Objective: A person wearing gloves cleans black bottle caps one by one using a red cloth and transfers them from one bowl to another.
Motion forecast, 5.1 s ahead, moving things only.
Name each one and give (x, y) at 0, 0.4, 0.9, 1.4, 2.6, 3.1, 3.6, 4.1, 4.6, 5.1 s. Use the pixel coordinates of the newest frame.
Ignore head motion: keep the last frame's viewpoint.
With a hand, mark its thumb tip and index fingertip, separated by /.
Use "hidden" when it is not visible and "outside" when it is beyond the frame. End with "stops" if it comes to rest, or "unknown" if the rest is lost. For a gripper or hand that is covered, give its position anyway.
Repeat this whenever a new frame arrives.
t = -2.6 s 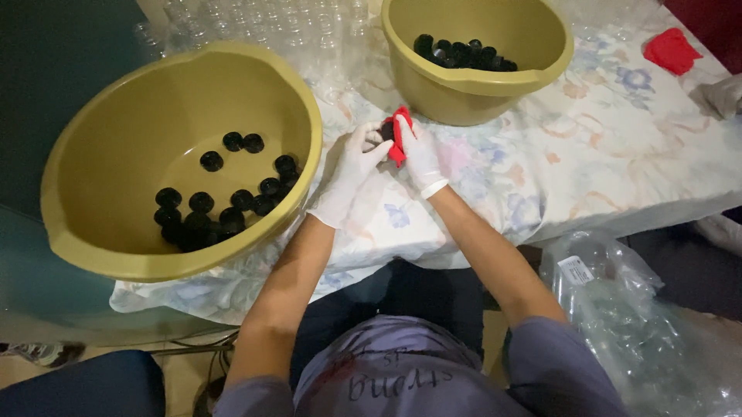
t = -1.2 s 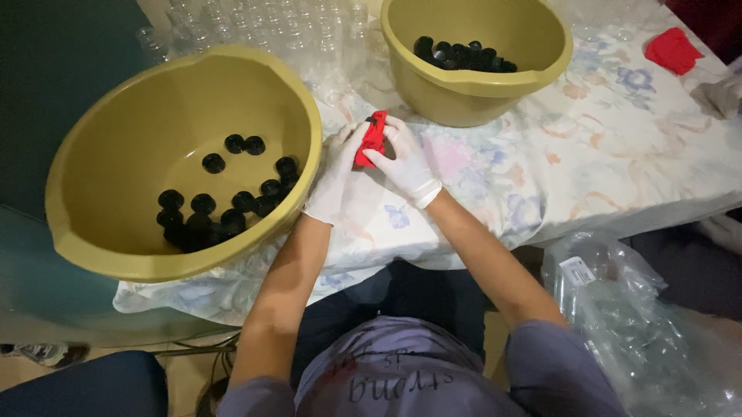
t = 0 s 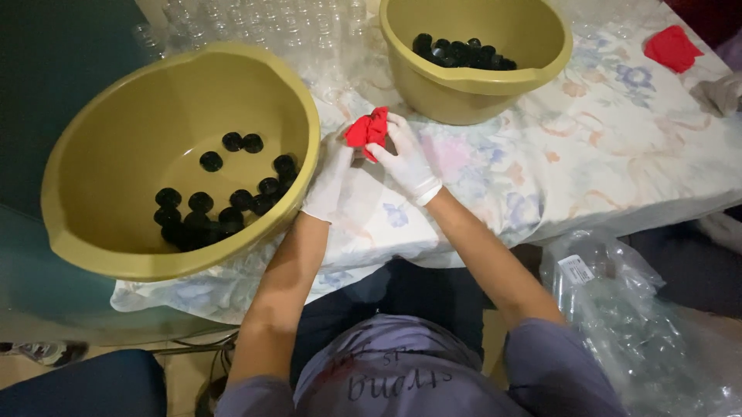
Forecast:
red cloth: (368, 132) (373, 132) (377, 133) (373, 131) (379, 133) (379, 133) (406, 121) (390, 115) (391, 126) (378, 133)
left hand: (365, 128)/(367, 125) (367, 124)/(374, 134) (380, 125)/(376, 137) (360, 125)/(365, 116) (371, 130)/(371, 122) (365, 130)/(367, 125) (385, 134)/(383, 123) (384, 139)/(378, 108) (389, 148)/(382, 127) (370, 126)/(372, 118)
right hand: (367, 145)/(372, 126) (370, 142)/(377, 139) (371, 140)/(379, 138) (377, 142)/(378, 129) (380, 138)/(375, 125) (381, 136)/(377, 126) (401, 118)/(391, 118) (383, 126)/(391, 106) (387, 133)/(384, 123) (373, 147)/(382, 128)

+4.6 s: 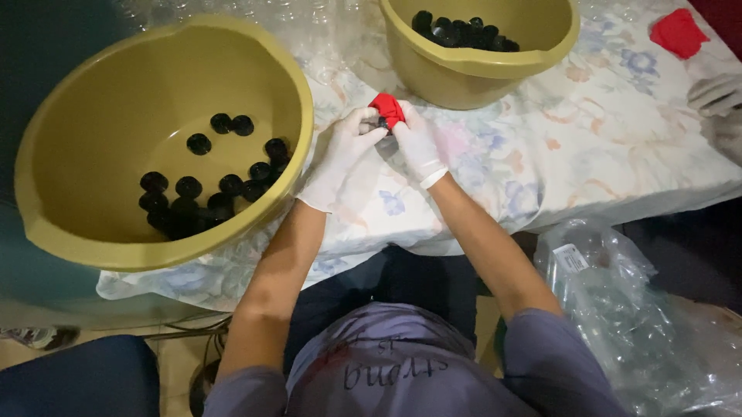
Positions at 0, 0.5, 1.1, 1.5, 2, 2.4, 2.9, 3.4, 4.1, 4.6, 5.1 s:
red cloth: (388, 109) (374, 116) (379, 113) (386, 111) (388, 111) (375, 121) (373, 119) (380, 117) stops
black bottle cap: (381, 122) (377, 114) (372, 104) hidden hidden hidden hidden hidden hidden hidden hidden
left hand: (385, 132)/(378, 110) (367, 108)/(369, 101) (375, 119)/(377, 108) (394, 121)/(382, 131) (388, 120)/(386, 121) (369, 107)/(369, 112) (358, 108)/(360, 111) (372, 115)/(372, 113) (376, 116)/(373, 108) (368, 122)/(375, 110) (376, 112)/(378, 114)
right hand: (384, 116)/(381, 106) (369, 131)/(379, 111) (367, 118)/(372, 107) (384, 106)/(383, 110) (384, 100)/(383, 104) (364, 129)/(373, 117) (362, 128)/(370, 115) (380, 108)/(378, 112) (383, 104)/(381, 107) (375, 116)/(379, 111) (368, 117)/(374, 112)

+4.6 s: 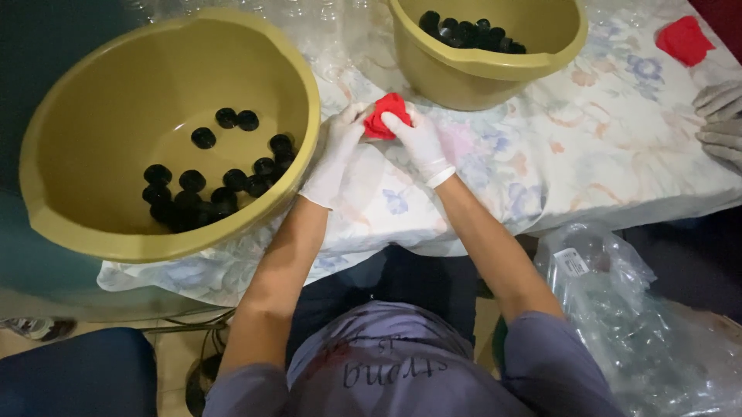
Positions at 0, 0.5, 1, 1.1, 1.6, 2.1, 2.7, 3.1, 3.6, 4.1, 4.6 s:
left hand: (372, 120)/(379, 109) (380, 111)/(382, 113) (363, 103)/(366, 107) (373, 107)/(375, 107) (361, 102)/(362, 106) (373, 110)/(375, 109) (374, 110)/(375, 109) (368, 105)/(371, 105) (363, 103)/(365, 106) (367, 107)/(369, 109) (373, 115)/(376, 109)
right hand: (379, 114)/(384, 110) (372, 115)/(379, 111) (363, 130)/(374, 114) (369, 120)/(377, 111) (368, 132)/(375, 118) (382, 107)/(379, 117) (381, 110)/(382, 109) (370, 123)/(377, 110) (367, 133)/(375, 114) (380, 113)/(381, 110) (387, 110)/(385, 111)

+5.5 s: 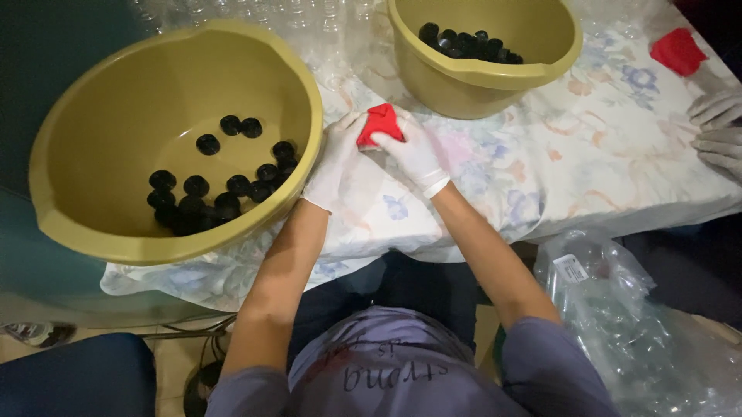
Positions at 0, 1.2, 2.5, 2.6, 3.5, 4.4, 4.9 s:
right hand: (371, 136)/(379, 124) (383, 120)/(384, 119) (385, 117)/(386, 115) (375, 125)/(377, 118) (372, 135)/(378, 122) (377, 127)/(381, 120) (387, 120)/(387, 119)

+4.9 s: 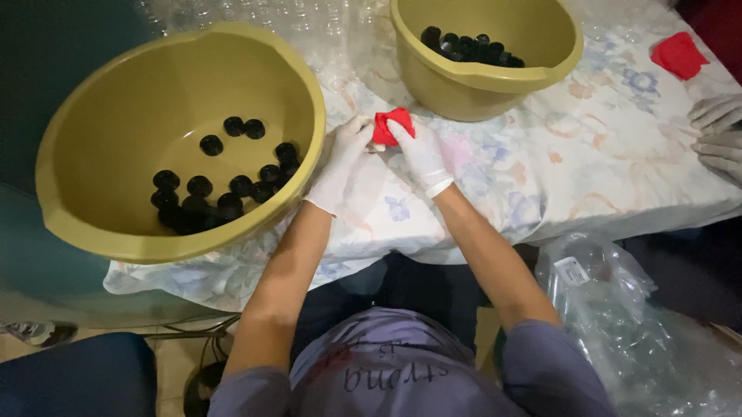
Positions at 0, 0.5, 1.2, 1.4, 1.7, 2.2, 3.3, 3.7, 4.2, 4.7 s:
left hand: (377, 125)/(381, 122) (371, 120)/(373, 121) (373, 124)/(374, 124) (371, 124)/(375, 121) (373, 120)/(375, 123) (368, 121)/(369, 122) (379, 126)/(379, 127) (371, 119)/(373, 120) (381, 118)/(378, 110) (364, 105)/(367, 103)
right hand: (389, 123)/(389, 121) (373, 134)/(380, 126) (382, 126)/(383, 126) (377, 129)/(382, 124) (372, 132)/(378, 127) (365, 145)/(379, 127) (380, 125)/(382, 126) (368, 136)/(377, 124) (388, 134)/(379, 122) (386, 129)/(392, 109)

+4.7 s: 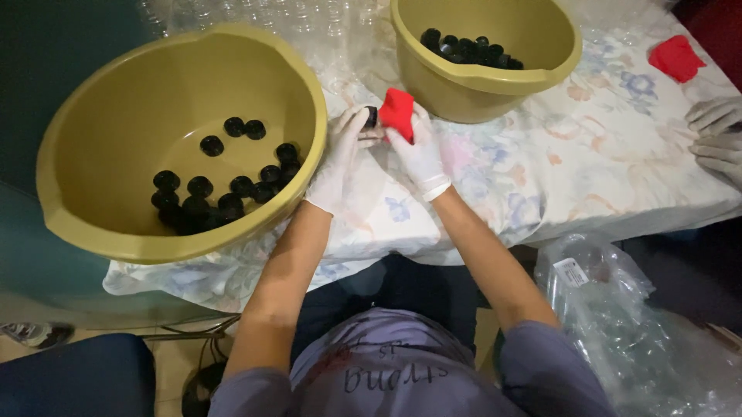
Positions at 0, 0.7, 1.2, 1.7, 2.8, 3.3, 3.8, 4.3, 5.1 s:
red cloth: (398, 114) (382, 129) (389, 131) (384, 130) (388, 133) (393, 120) (384, 133) (391, 133) (390, 134)
black bottle cap: (370, 117) (375, 122) (379, 126) (372, 123) (376, 126) (371, 117) (375, 123) (379, 130) hidden
left hand: (366, 106)/(369, 105) (375, 114)/(374, 117) (380, 118)/(378, 121) (369, 110)/(371, 115) (374, 114)/(373, 122) (366, 105)/(373, 111) (381, 120)/(380, 119) (384, 119)/(382, 120) (384, 120)/(387, 128)
right hand: (387, 131)/(394, 111) (369, 145)/(375, 123) (367, 143)/(377, 119) (372, 139)/(376, 121) (360, 150)/(371, 123) (392, 119)/(394, 108) (373, 142)/(383, 129) (390, 122)/(390, 120) (380, 130)/(385, 117)

